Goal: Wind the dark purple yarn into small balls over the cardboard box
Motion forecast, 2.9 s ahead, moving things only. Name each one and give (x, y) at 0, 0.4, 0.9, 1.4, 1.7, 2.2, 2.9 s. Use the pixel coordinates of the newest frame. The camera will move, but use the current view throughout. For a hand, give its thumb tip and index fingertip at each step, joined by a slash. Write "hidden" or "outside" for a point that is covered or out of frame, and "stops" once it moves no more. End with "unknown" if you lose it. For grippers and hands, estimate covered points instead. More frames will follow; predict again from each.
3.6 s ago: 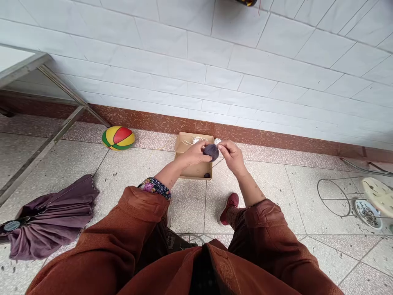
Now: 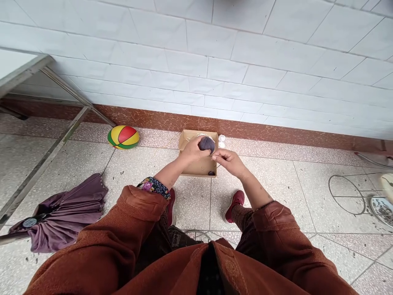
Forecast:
large dark purple yarn ball: (206, 145) (219, 156) (209, 150) (212, 149) (207, 145) (216, 153) (208, 148)
left hand: (211, 153)/(210, 141) (218, 162)/(224, 145) (213, 158)/(214, 146) (211, 152)/(215, 142) (212, 149)/(209, 140) (214, 155)/(223, 140) (211, 151)/(210, 142)
right hand: (211, 156)/(213, 160) (219, 145)/(220, 150) (216, 151)/(216, 155) (218, 151)/(218, 155) (211, 157)/(213, 161) (220, 147)/(220, 152) (219, 155)/(216, 160)

